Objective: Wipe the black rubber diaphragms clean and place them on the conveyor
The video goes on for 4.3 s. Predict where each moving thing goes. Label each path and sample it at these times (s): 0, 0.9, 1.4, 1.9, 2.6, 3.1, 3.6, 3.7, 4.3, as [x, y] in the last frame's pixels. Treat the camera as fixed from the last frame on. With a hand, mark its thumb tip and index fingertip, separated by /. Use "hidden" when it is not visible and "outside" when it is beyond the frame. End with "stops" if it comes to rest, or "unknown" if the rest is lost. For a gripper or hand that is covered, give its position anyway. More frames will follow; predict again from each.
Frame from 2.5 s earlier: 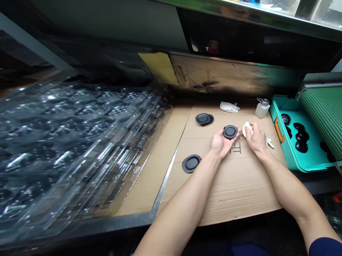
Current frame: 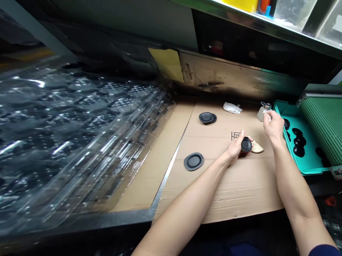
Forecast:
black rubber diaphragm: [246, 145] [243, 142] [239, 140] [239, 142] [240, 143] [241, 145] [241, 145] [241, 146] [233, 139]
small twisted white cloth: [267, 113] [265, 101] [234, 134] [243, 138] [243, 140] [247, 142] [248, 141] [249, 142] [249, 136]
left hand: [244, 127]/[252, 141] [236, 127]/[250, 137] [234, 130]/[243, 136] [238, 133]/[243, 141] [238, 134]/[244, 144] [239, 136]/[245, 146] [240, 136]/[245, 146] [240, 137]/[245, 146] [232, 133]/[241, 135]
right hand: [267, 114]/[265, 113] [272, 102]/[271, 103] [243, 133]/[242, 133] [242, 137]/[240, 138] [242, 138]/[240, 138] [243, 140]/[242, 141] [243, 140]/[241, 141] [243, 141]/[241, 141] [246, 133]/[245, 135]

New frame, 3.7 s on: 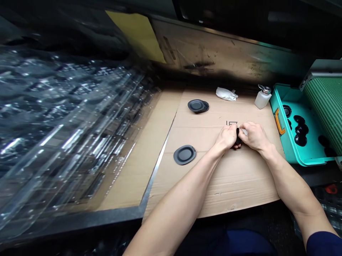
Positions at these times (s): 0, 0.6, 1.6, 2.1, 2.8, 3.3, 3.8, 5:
black rubber diaphragm: [238, 136] [229, 129] [239, 138] [238, 138] [231, 128] [232, 127] [233, 153] [182, 152]
small twisted white cloth: [244, 132] [246, 124] [244, 132] [249, 128] [255, 122] [263, 119] [263, 120] [268, 129]
left hand: [237, 126]/[243, 136] [228, 123]/[238, 124] [238, 128]/[243, 137] [237, 128]/[243, 135] [229, 123]/[239, 125] [229, 114]/[240, 120] [249, 154]/[219, 119] [183, 140]/[178, 135]
right hand: [241, 130]/[239, 131] [243, 122]/[242, 124] [242, 131]/[241, 135] [241, 131]/[239, 133] [249, 121]/[246, 122] [260, 117]/[258, 118] [261, 118]/[259, 118] [246, 126]/[246, 128]

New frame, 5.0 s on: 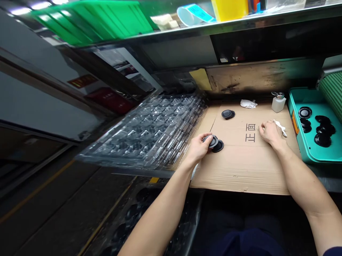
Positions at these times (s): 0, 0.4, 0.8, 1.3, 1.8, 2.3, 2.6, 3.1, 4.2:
black rubber diaphragm: [213, 142] [223, 113] [233, 123] [245, 121] stops
black rubber diaphragm: [228, 114] [228, 114] [228, 114] [228, 114] [228, 113] [227, 122] [226, 115] stops
left hand: [214, 135]/[212, 133] [224, 110]/[223, 109] [234, 118]/[233, 117] [237, 120]/[232, 107] [231, 105]/[235, 111] [224, 107]/[237, 120] [232, 109]/[234, 112] [232, 117]/[226, 106] [208, 137]/[223, 135]

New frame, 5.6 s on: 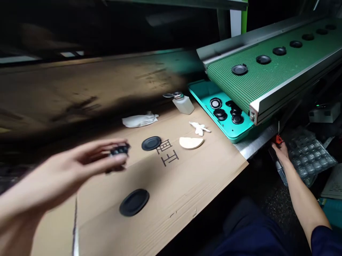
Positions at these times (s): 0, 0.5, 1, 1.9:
orange-handled screwdriver: [278, 139] [272, 180] [238, 213] [235, 215]
right hand: [272, 142]/[276, 138] [269, 189]/[268, 181] [239, 220]/[248, 214] [236, 223]/[245, 215]

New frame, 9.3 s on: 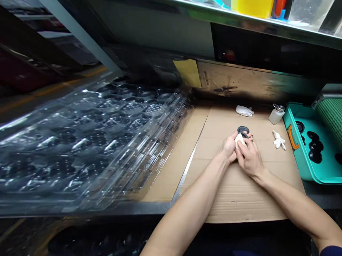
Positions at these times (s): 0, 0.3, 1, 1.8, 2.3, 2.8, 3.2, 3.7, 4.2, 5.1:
black rubber diaphragm: [243, 137] [241, 137] [250, 143] [244, 139] [243, 143] [236, 133] [240, 136] [247, 145] [251, 147] [254, 149]
cream half-round sponge: [239, 140] [247, 131] [261, 131] [249, 138] [247, 140] [253, 147] [257, 148] hidden hidden hidden
small twisted white cloth: [279, 140] [279, 140] [279, 140] [279, 140] [279, 140] [279, 140] [274, 134] [257, 140] [257, 144] [261, 146]
left hand: [239, 130]/[248, 128] [240, 130]/[249, 128] [243, 134]/[252, 135] [241, 132]/[250, 130] [242, 133]/[251, 133] [228, 125]/[245, 126] [232, 124]/[247, 128] [247, 130]/[253, 143] [252, 135]/[254, 153] [255, 138]/[256, 156]
right hand: [243, 140]/[241, 134] [244, 141]/[243, 134] [257, 136]/[262, 127] [250, 141]/[251, 134] [249, 141]/[251, 134] [257, 139]/[258, 142] [270, 133]/[271, 131] [254, 140]/[253, 139] [254, 142]/[253, 145] [258, 145]/[257, 148]

